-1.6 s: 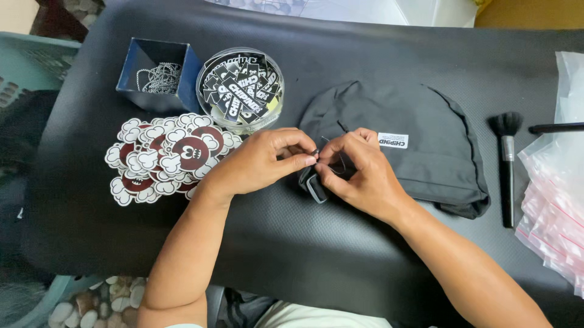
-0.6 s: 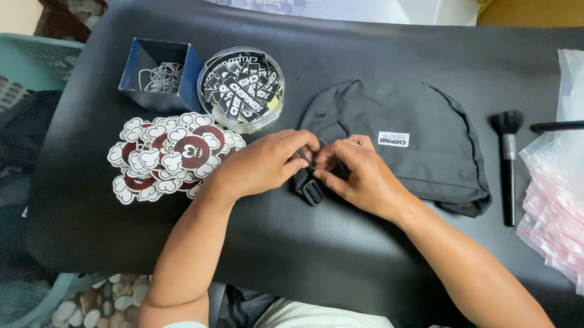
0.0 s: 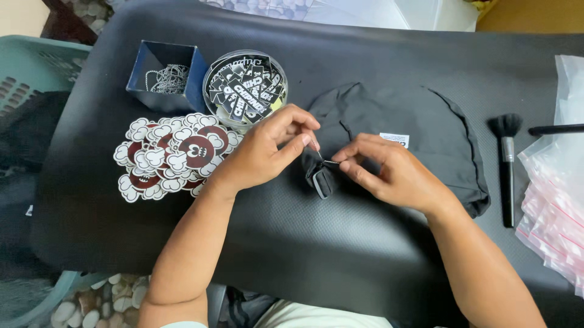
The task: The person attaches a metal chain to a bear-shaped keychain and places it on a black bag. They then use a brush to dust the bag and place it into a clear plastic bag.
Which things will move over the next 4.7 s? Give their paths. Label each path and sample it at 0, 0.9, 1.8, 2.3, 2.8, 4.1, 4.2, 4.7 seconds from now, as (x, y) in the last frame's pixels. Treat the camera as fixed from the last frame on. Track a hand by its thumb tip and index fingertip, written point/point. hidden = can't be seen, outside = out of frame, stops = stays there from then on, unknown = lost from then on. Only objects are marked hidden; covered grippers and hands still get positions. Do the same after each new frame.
maroon and white bear-shaped keychain tag: (196, 150) (196, 150) (193, 150) (191, 150) (186, 141) (327, 91) (326, 90) (330, 99)
left hand: (306, 138)/(317, 128) (324, 134)/(327, 126) (261, 138)/(255, 124) (196, 154)/(174, 129) (163, 129)/(157, 120) (325, 102)/(318, 99) (322, 103)/(315, 99) (325, 111)/(321, 75)
right hand: (343, 168)/(338, 165) (334, 155)/(334, 148) (336, 156)/(336, 144) (337, 154)/(338, 140) (338, 154)/(338, 142) (352, 159)/(353, 145) (353, 159)/(353, 146) (348, 159)/(348, 150)

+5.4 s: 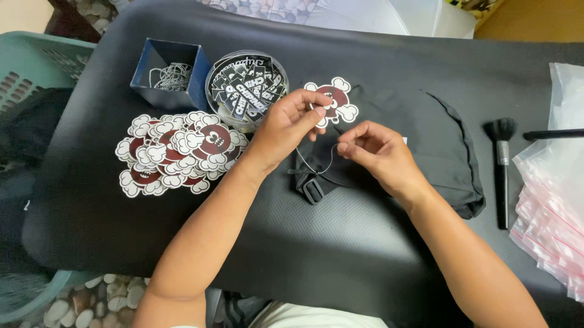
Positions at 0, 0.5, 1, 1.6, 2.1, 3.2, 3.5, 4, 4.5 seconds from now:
maroon and white bear-shaped keychain tag: (330, 101) (336, 110) (336, 112) (338, 115) (338, 113) (340, 118) (341, 119) (339, 118) (336, 113)
left hand: (324, 110)/(330, 101) (329, 118)/(335, 109) (329, 124)/(335, 113) (332, 127)/(337, 116) (331, 126)/(336, 115) (331, 129)/(335, 119) (332, 131)/(335, 121) (328, 131)/(333, 119) (327, 129)/(332, 114)
right hand: (340, 150)/(342, 140) (332, 146)/(339, 137) (338, 142)/(344, 129) (340, 142)/(354, 128) (339, 140)/(353, 130) (339, 138)/(352, 130) (340, 138)/(357, 134) (339, 140)/(361, 137) (349, 136)/(362, 121)

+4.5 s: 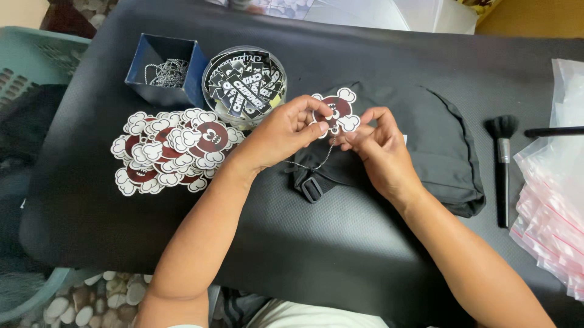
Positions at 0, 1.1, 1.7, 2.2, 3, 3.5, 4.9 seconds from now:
silver metal ball chain: (317, 167) (321, 168) (315, 166) (325, 159) (325, 146) stops
maroon and white bear-shaped keychain tag: (334, 111) (336, 116) (334, 126) (334, 143) (327, 152) (327, 153) (324, 157)
left hand: (325, 127)/(330, 112) (305, 128)/(298, 96) (287, 169)/(279, 172) (317, 155)/(323, 147) (320, 145)/(323, 119) (322, 145)/(325, 121) (325, 148)/(325, 112)
right hand: (348, 134)/(361, 120) (336, 137)/(339, 129) (334, 148)/(335, 142) (337, 152)/(338, 150) (334, 147)/(335, 133) (332, 145)/(333, 138) (331, 143)/(331, 138)

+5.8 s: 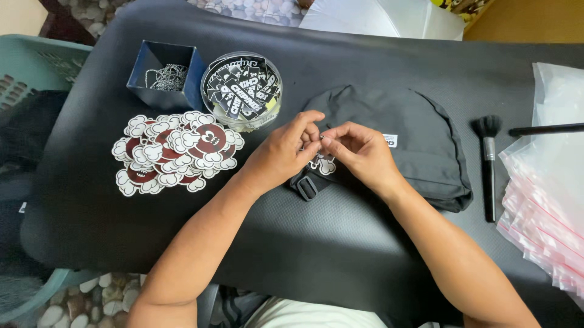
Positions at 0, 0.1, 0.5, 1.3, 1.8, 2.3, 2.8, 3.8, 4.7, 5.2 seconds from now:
left hand: (317, 144)/(323, 119) (318, 144)/(323, 119) (318, 144)/(323, 120) (324, 151)/(324, 139) (321, 149)/(321, 144) (317, 145)/(319, 140) (314, 143)/(313, 138) (319, 146)/(318, 141) (313, 144)/(310, 137) (308, 144)/(306, 147)

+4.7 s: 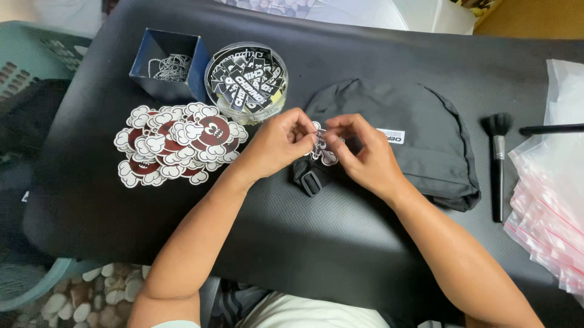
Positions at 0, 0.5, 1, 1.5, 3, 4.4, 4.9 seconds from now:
right hand: (330, 138)/(328, 123) (324, 143)/(318, 129) (323, 139)/(312, 123) (324, 145)/(316, 124) (327, 143)/(323, 134) (323, 149)/(326, 145) (323, 153)/(326, 147)

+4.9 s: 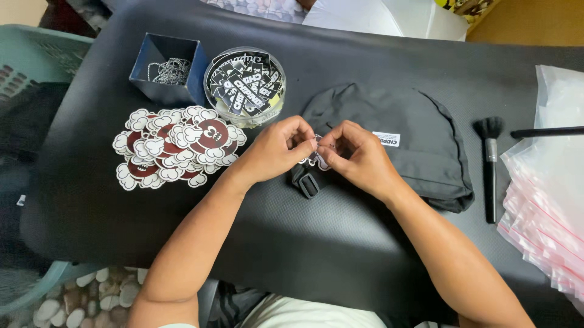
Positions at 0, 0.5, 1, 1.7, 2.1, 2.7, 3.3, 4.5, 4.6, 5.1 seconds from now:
left hand: (313, 146)/(311, 142) (310, 143)/(309, 139) (308, 140)/(309, 135) (309, 137)/(310, 133) (313, 138)/(312, 133) (315, 141)/(315, 135) (311, 138)/(313, 132) (314, 144)/(319, 123) (315, 146)/(321, 137) (316, 151)/(320, 143)
right hand: (321, 155)/(323, 150) (322, 153)/(322, 149) (320, 154)/(319, 143) (321, 152)/(322, 148) (322, 147)/(323, 144) (324, 147)/(327, 141) (320, 150)/(323, 145) (325, 147)/(326, 141) (324, 146)/(326, 141) (328, 139)/(330, 136)

